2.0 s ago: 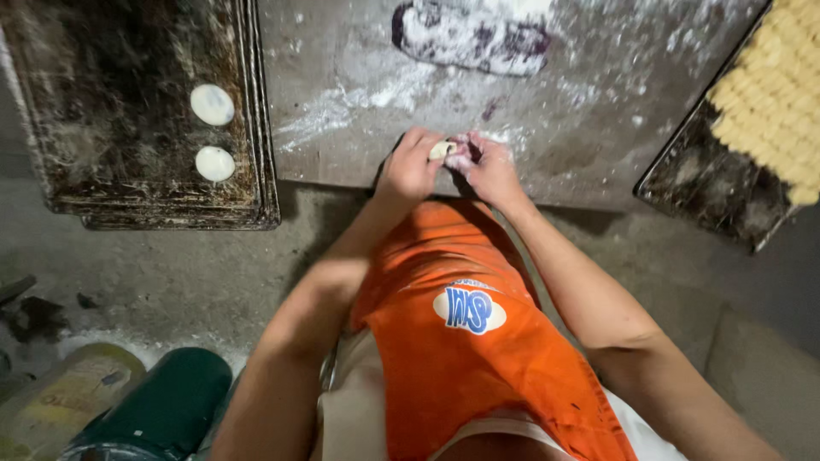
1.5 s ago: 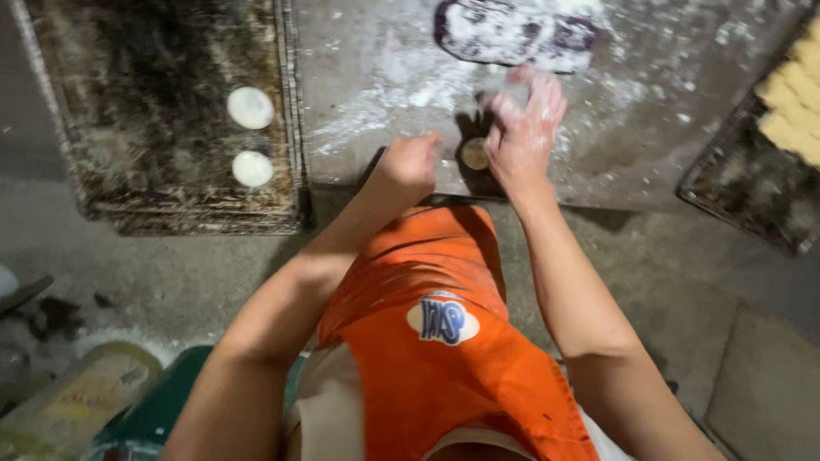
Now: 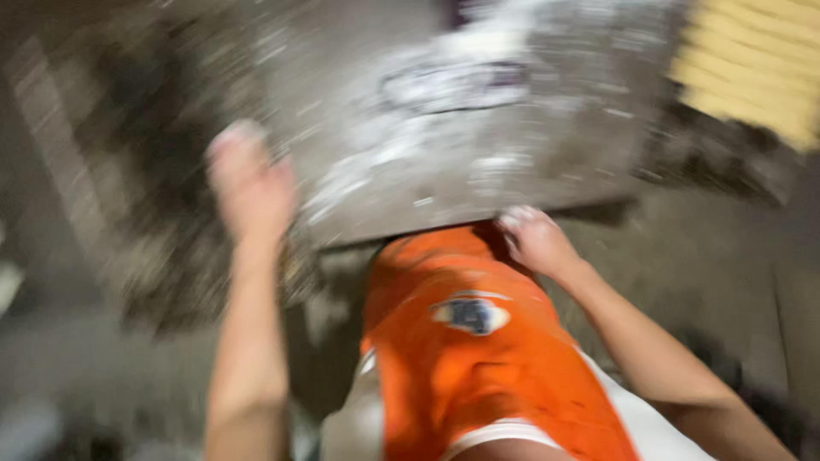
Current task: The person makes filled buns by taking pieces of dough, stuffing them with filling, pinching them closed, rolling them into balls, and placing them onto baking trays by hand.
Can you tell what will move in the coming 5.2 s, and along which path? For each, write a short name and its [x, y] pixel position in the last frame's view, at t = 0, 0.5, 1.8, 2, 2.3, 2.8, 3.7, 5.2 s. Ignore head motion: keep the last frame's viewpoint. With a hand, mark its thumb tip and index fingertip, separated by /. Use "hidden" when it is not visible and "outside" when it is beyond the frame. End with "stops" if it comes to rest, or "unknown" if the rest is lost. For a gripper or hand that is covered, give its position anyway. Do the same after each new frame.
pale filled dough bun: [190, 159] [213, 169] stops
pale filled dough bun: hidden hidden hidden hidden hidden [552, 172] [511, 198] [513, 179]
left hand: [284, 163]/[243, 133] [584, 181]/[584, 149] [496, 198]/[500, 179] [491, 205]/[494, 184] [509, 201]/[510, 183] [541, 168]/[542, 152] [511, 223]/[522, 184] [505, 201]/[509, 168]
right hand: [506, 239]/[502, 230] [718, 154]/[721, 144] [523, 143]/[551, 95] [532, 117]/[547, 78] [516, 121]/[536, 80] [585, 118]/[573, 105] outside [524, 193]/[526, 176]

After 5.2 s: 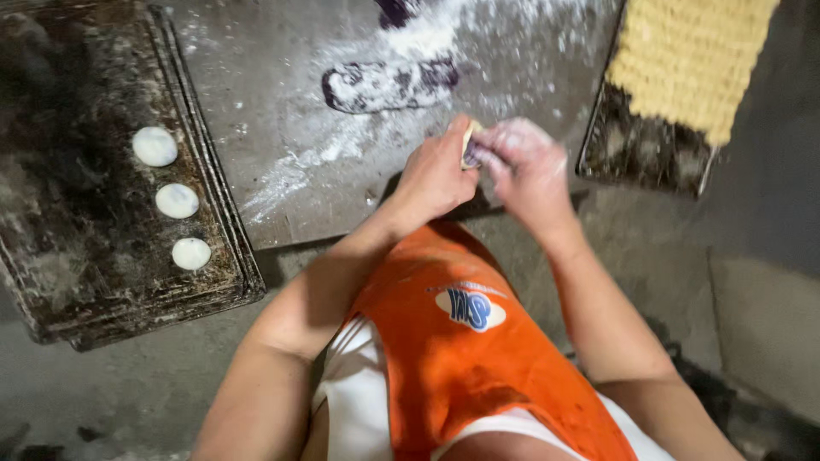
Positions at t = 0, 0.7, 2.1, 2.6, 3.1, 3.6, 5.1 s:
pale filled dough bun: [469, 145] [447, 148] [450, 149] [416, 162] [401, 179] [393, 179] [231, 66]
lump of purple filling: [475, 154] [451, 145] [450, 151] hidden hidden hidden hidden
left hand: [463, 172]/[466, 138] [463, 154]/[457, 147] [475, 138]/[459, 134] [410, 170]/[411, 154] [372, 203]/[375, 189] [363, 218]/[366, 209] [506, 157]/[516, 139]
right hand: [480, 157]/[481, 138] [473, 151]/[478, 96] [480, 157]/[459, 126] [431, 169]/[431, 155] [414, 148]/[399, 141] [403, 177]/[399, 164] [642, 175]/[646, 169]

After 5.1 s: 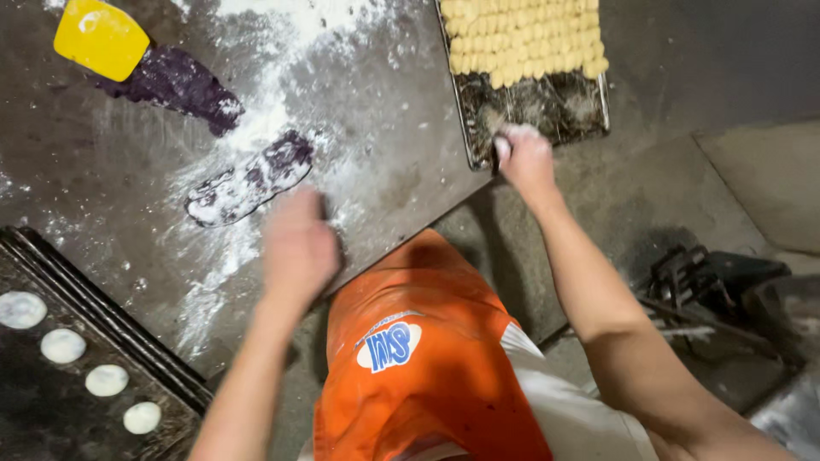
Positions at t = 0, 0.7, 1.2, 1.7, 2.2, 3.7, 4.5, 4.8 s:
pale filled dough bun: hidden [344, 205] [352, 204] [359, 204] [367, 203] [322, 270] [279, 265] [267, 252]
lump of purple filling: hidden hidden hidden hidden hidden hidden [268, 128] [292, 166]
left hand: [316, 232]/[316, 211] [352, 208]/[340, 192] [335, 244]/[320, 216] [338, 254]/[331, 238] [360, 210]/[353, 201] [326, 261]/[321, 261] [285, 258]/[275, 259] [281, 251]/[269, 243]
right hand: [500, 141]/[502, 134] [351, 133]/[361, 64] [321, 185]/[327, 128] [318, 171]/[310, 130] [365, 146]/[349, 140] unknown

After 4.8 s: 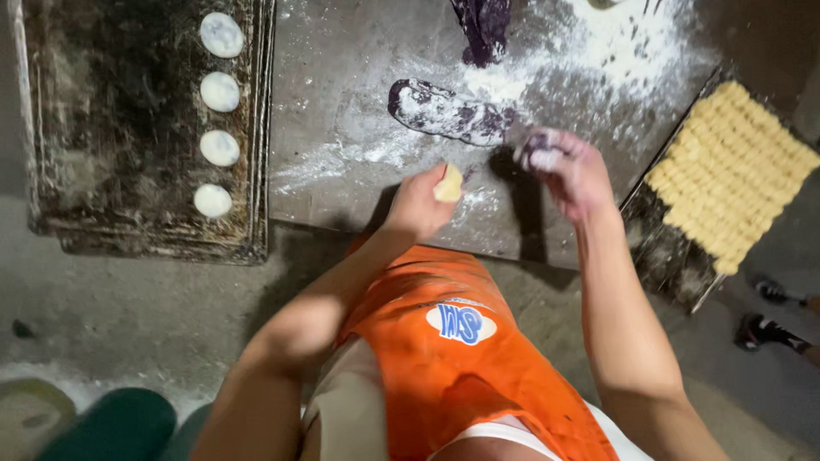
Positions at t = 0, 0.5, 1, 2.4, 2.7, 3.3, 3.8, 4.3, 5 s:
pale filled dough bun: [447, 184] [473, 203] [473, 178] [456, 199] [441, 197] [424, 195] [411, 193] outside [314, 26]
lump of purple filling: [533, 150] [488, 212] hidden hidden hidden hidden hidden hidden hidden
left hand: [460, 194]/[455, 180] [468, 223]/[478, 188] [482, 204]/[475, 186] [479, 190]/[473, 193] [438, 207]/[437, 186] [396, 202]/[398, 203] [359, 216]/[367, 204] [265, 214]/[264, 197] [373, 62]/[394, 16]
right hand: [533, 152]/[533, 135] [486, 210]/[491, 193] [473, 217]/[483, 182] [531, 190]/[526, 167] [446, 203]/[451, 188] [434, 172]/[424, 154] [407, 193]/[408, 175] [217, 3]/outside [522, 287]/[531, 271]

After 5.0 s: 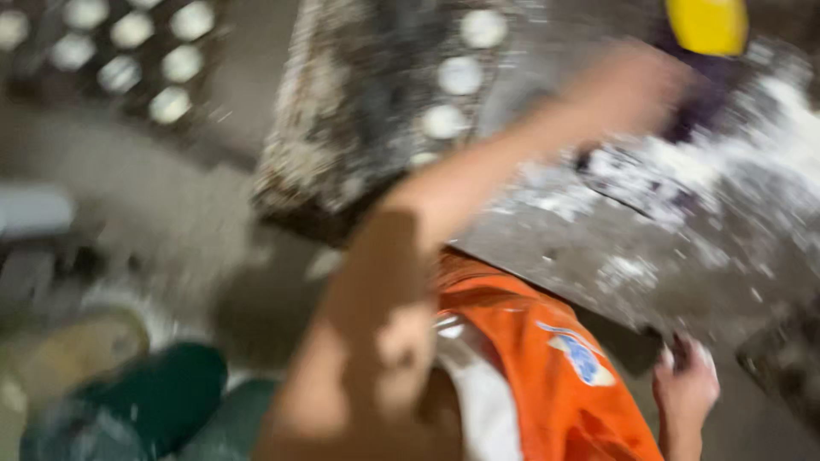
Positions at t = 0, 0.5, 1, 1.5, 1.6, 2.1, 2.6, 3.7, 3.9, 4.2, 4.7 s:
pale filled dough bun: hidden hidden hidden hidden hidden [685, 318] hidden [681, 302] [705, 315] [738, 322] [682, 315]
left hand: [593, 118]/[639, 85] [708, 333]/[749, 346] [643, 332]/[646, 322] [703, 356]/[725, 336] [710, 349]/[725, 311] [685, 316]/[682, 305] [621, 303]/[632, 292] [662, 295]/[666, 286] [694, 287]/[694, 278] [755, 336]/[749, 321] [696, 330]/[694, 319]
right hand: [660, 353]/[671, 339] [609, 339]/[615, 323] [724, 388]/[732, 385] [780, 351]/[784, 349] [765, 337]/[763, 329] [752, 270]/[809, 255] [672, 252]/[703, 231] [683, 306]/[698, 291] [729, 313]/[729, 292] [805, 182]/[806, 170] [652, 209]/[660, 196]

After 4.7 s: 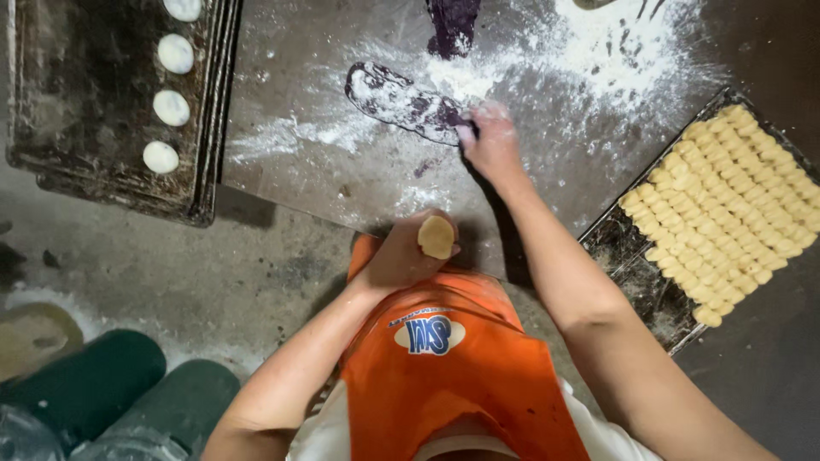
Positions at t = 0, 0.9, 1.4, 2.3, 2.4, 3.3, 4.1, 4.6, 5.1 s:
pale filled dough bun: [437, 237] [425, 212] [425, 232] [421, 209] [419, 210] [393, 198] [364, 195] [77, 156] [148, 169]
lump of purple filling: [468, 128] [417, 223] [418, 220] [420, 215] [420, 215] hidden hidden hidden hidden
left hand: [453, 252]/[449, 240] [426, 227]/[438, 204] [424, 240]/[435, 221] [442, 222]/[427, 195] [451, 222]/[431, 195] [380, 198]/[384, 195] [318, 248]/[329, 234] [178, 232]/[175, 210] [144, 165]/[118, 127]
right hand: [461, 130]/[468, 114] [414, 230]/[423, 207] [415, 246]/[416, 230] [425, 245]/[418, 231] [435, 245]/[433, 212] [388, 206]/[396, 202] [358, 197]/[366, 177] [90, 177]/[62, 173] [410, 241]/[405, 223]

